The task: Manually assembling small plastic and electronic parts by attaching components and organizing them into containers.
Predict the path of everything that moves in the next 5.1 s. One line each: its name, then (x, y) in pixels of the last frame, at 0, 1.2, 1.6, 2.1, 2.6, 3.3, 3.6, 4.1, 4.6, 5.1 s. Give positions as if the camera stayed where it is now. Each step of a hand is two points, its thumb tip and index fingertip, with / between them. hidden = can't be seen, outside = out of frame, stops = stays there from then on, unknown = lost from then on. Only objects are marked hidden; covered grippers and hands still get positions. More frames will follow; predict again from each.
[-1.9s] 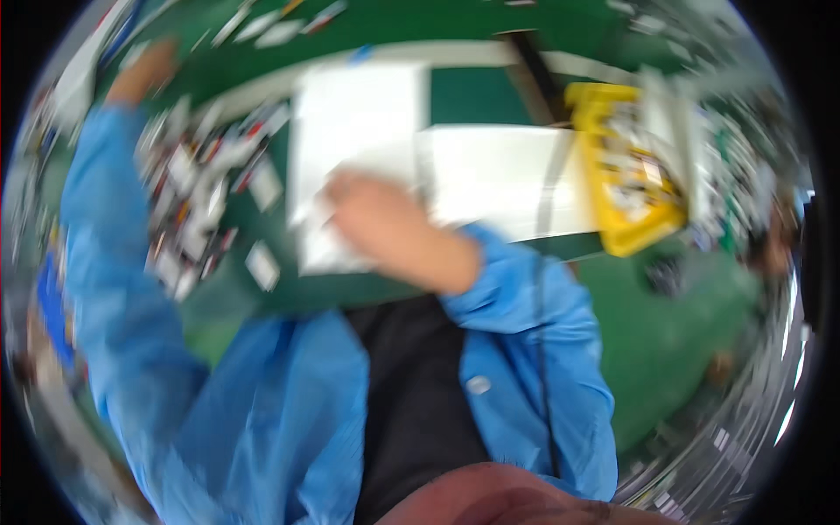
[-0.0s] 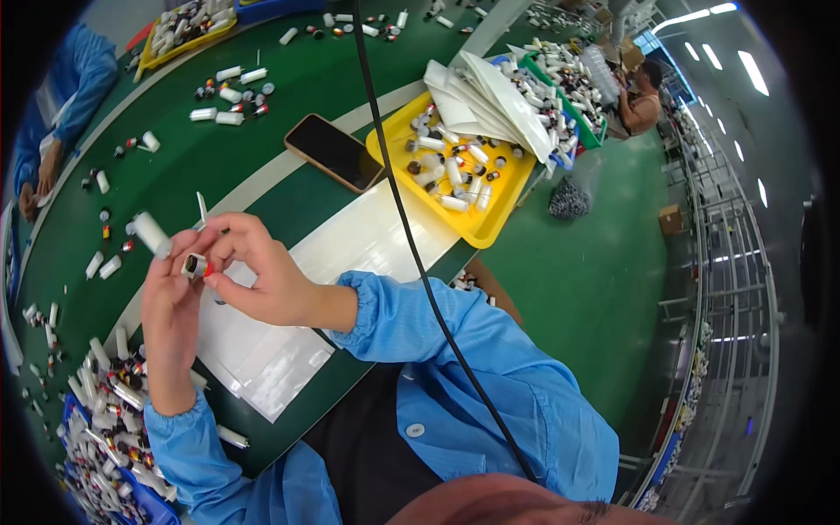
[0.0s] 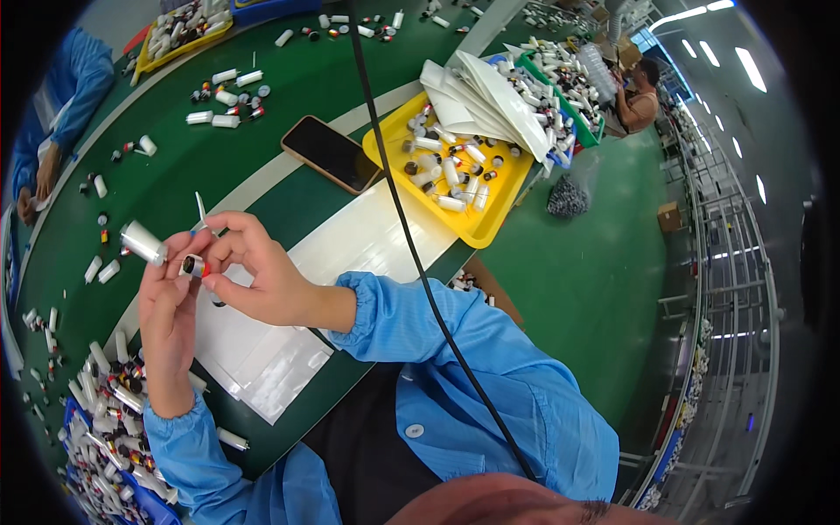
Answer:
white tube with wired battery: (146, 244) (163, 231) (177, 244) (128, 259) hidden hidden hidden hidden hidden hidden
white tube with wired battery: hidden hidden hidden hidden hidden (144, 199) (122, 207) (172, 237) (166, 224) (170, 247)
small white adhesive strip: (201, 206) (212, 207) (214, 197) (217, 217) (220, 226) (219, 230) (222, 204) (207, 179) (216, 178) (223, 180)
left hand: (171, 273)/(183, 235) (203, 261)/(197, 223) (215, 263)/(199, 232) (109, 304)/(101, 278) (111, 291)/(77, 258) (151, 153)/(151, 156) (153, 147)/(148, 147) (200, 251)/(190, 186) (205, 241)/(213, 189) (197, 237)/(198, 207)
right hand: (213, 286)/(207, 223) (229, 253)/(225, 208) (222, 250)/(226, 201) (235, 235)/(228, 218) (240, 236)/(233, 226) (238, 240)/(231, 229) (239, 234)/(237, 205) (225, 254)/(219, 184) (239, 219)/(229, 181) (226, 239)/(232, 185)

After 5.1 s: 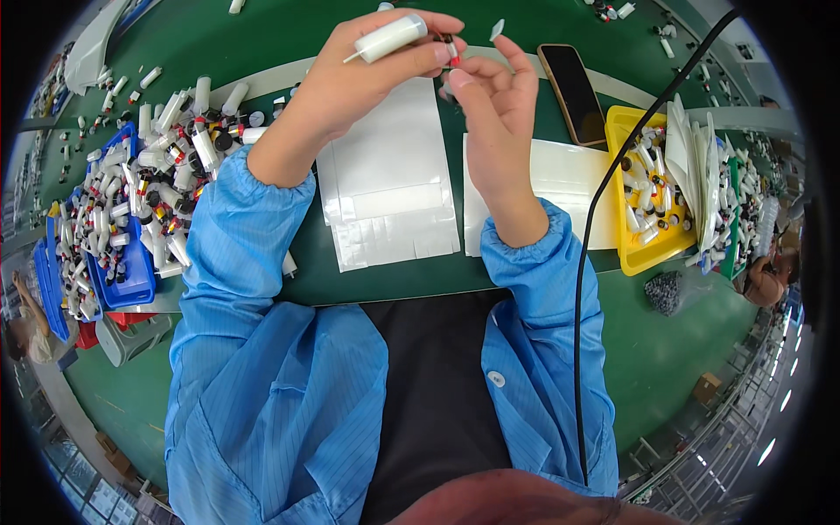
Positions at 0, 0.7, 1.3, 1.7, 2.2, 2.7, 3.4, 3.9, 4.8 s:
white tube with wired battery: (392, 37) (406, 49) (414, 57) (412, 60) (358, 10) hidden hidden hidden hidden
white tube with wired battery: hidden hidden hidden hidden hidden hidden (328, 55) (327, 10) (423, 16)
small white adhesive strip: (497, 29) (484, 55) (455, 68) (451, 67) hidden hidden hidden hidden hidden
small white adhesive strip: hidden hidden hidden hidden hidden hidden hidden (386, 224) (481, 31)
left hand: (441, 49)/(457, 28) (451, 70)/(466, 44) (450, 78)/(467, 54) (455, 79)/(471, 61) (288, 36)/(293, 6) outside outside outside/(343, 2) (437, 62)/(453, 33)
right hand: (462, 76)/(496, 40) (517, 67)/(502, 58) (479, 68)/(470, 73) (471, 71)/(477, 63) (447, 83)/(447, 86) (430, 88)/(438, 92) (373, 189)/(376, 185) (385, 228)/(384, 210) (449, 88)/(482, 49)

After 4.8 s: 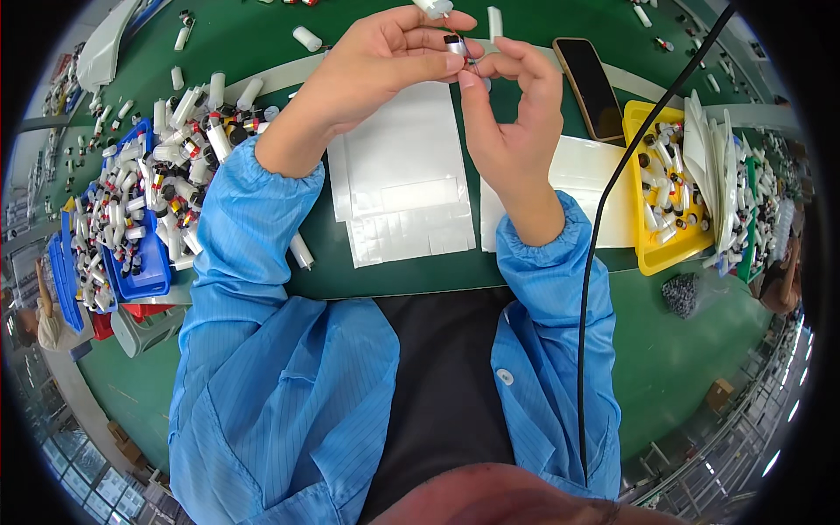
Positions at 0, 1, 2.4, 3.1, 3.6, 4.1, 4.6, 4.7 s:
white tube with wired battery: hidden hidden (301, 45) (430, 12) (470, 13) (435, 13) (436, 19) (441, 22)
small white adhesive strip: (495, 24) (463, 64) hidden hidden hidden hidden hidden hidden
small white adhesive strip: hidden hidden hidden (495, 14) (512, 14) (506, 25) (476, 50) (471, 58)
left hand: (452, 55)/(466, 27) (461, 70)/(482, 46) (285, 47)/(292, 32) outside (474, 73)/(493, 42) (457, 52)/(465, 18) (455, 58)/(467, 17) (459, 61)/(473, 21)
right hand: (464, 81)/(496, 41) (482, 67)/(485, 54) (405, 205)/(401, 196) (440, 92)/(500, 35) (466, 85)/(510, 33) (473, 86)/(506, 43) (495, 69)/(496, 56) (494, 68)/(488, 56)

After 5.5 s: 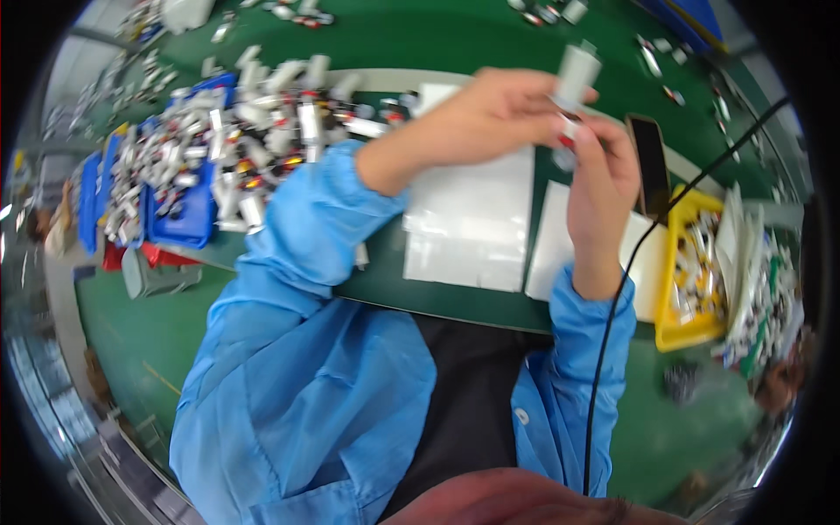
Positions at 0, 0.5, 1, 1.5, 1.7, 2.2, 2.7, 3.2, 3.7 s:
white tube with wired battery: (575, 79) (497, 1) hidden hidden hidden hidden hidden hidden hidden
white tube with wired battery: hidden hidden (301, 22) (266, 90) hidden hidden hidden hidden hidden
white tube with wired battery: hidden hidden hidden outside outside outside (481, 8) (543, 103) (550, 75)
left hand: (561, 130)/(587, 98) (460, 31)/(449, 2) (302, 37)/(303, 17) (253, 119)/(273, 94) (337, 32)/(350, 22) outside outside (508, 83)/(541, 83) (531, 83)/(564, 76)
right hand: (579, 132)/(584, 117) (570, 128)/(558, 127) (551, 135)/(544, 133) (507, 159)/(518, 150) (510, 157)/(521, 152) (498, 163)/(505, 158) (474, 226)/(470, 210) (477, 243)/(477, 233) (539, 141)/(576, 122)

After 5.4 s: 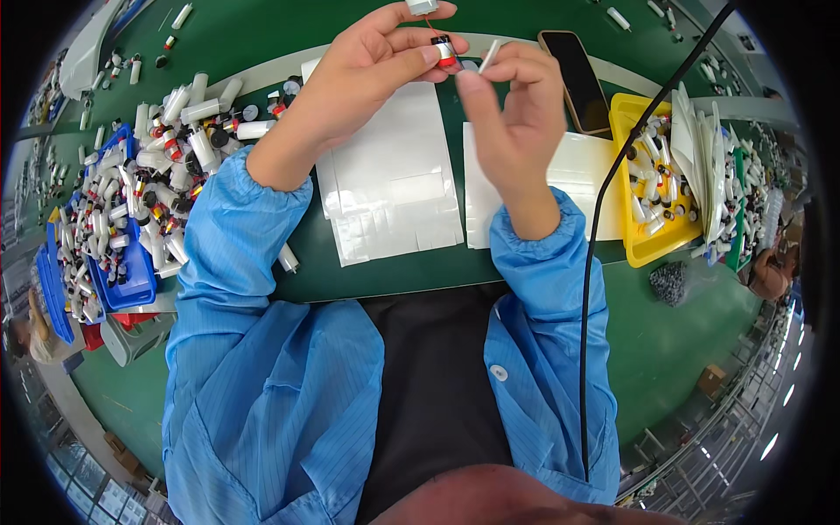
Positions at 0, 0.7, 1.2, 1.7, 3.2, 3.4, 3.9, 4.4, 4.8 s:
white tube with wired battery: (423, 8) (433, 14) (441, 20) (455, 28) (493, 50) (457, 59) outside outside outside
white tube with wired battery: hidden hidden hidden hidden hidden hidden (195, 9) outside outside
small white adhesive strip: (490, 55) (486, 53) (454, 65) (452, 66) (448, 75) (453, 55) hidden hidden hidden
left hand: (437, 46)/(452, 19) (435, 57)/(451, 20) (434, 65)/(450, 26) (438, 69)/(454, 30) (437, 69)/(457, 43) (433, 42)/(446, 17) outside (215, 9)/(208, 17) unknown
right hand: (468, 73)/(492, 63) (492, 69)/(506, 59) (471, 69)/(478, 57) (469, 67)/(471, 58) (463, 64)/(451, 69) (480, 57)/(464, 64) (405, 195)/(403, 188) (412, 203)/(412, 186) (419, 148)/(445, 88)

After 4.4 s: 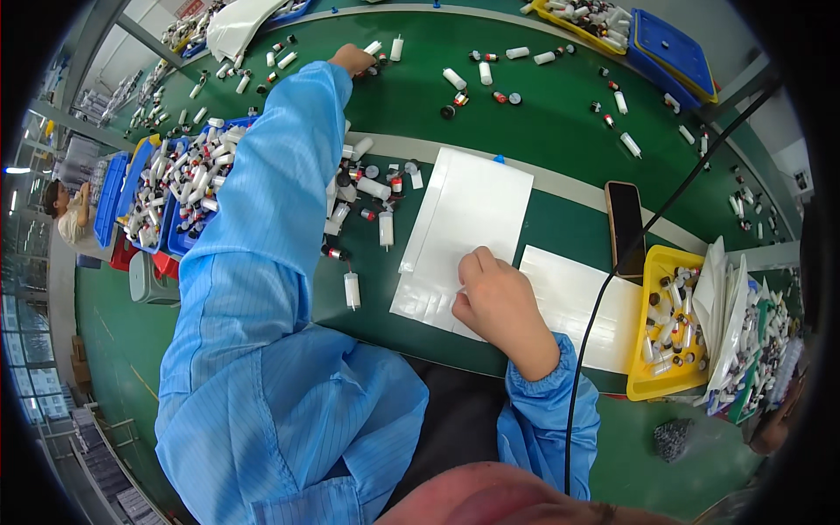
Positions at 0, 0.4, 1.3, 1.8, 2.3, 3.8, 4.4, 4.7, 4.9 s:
white tube with wired battery: (371, 50) (399, 41) (525, 151) (512, 160) (512, 190) hidden hidden hidden hidden
small white adhesive strip: hidden (516, 197) (571, 172) (540, 194) (536, 197) hidden hidden hidden hidden
small white adhesive strip: hidden hidden hidden hidden hidden hidden hidden (468, 306) (489, 277)
left hand: (367, 59)/(358, 62) outside (529, 189)/(544, 159) (525, 177)/(542, 165) (528, 202)/(546, 185) (438, 48)/(433, 52) (504, 151)/(525, 162) (508, 158)/(526, 172) (500, 139)/(523, 157)
right hand: (468, 293)/(474, 280) (491, 252)/(523, 216) (545, 200)/(571, 181) (550, 205)/(555, 195) (545, 199)/(549, 192) (499, 275)/(500, 265) (477, 294)/(478, 284) (477, 309)/(482, 296) (493, 263)/(512, 240)

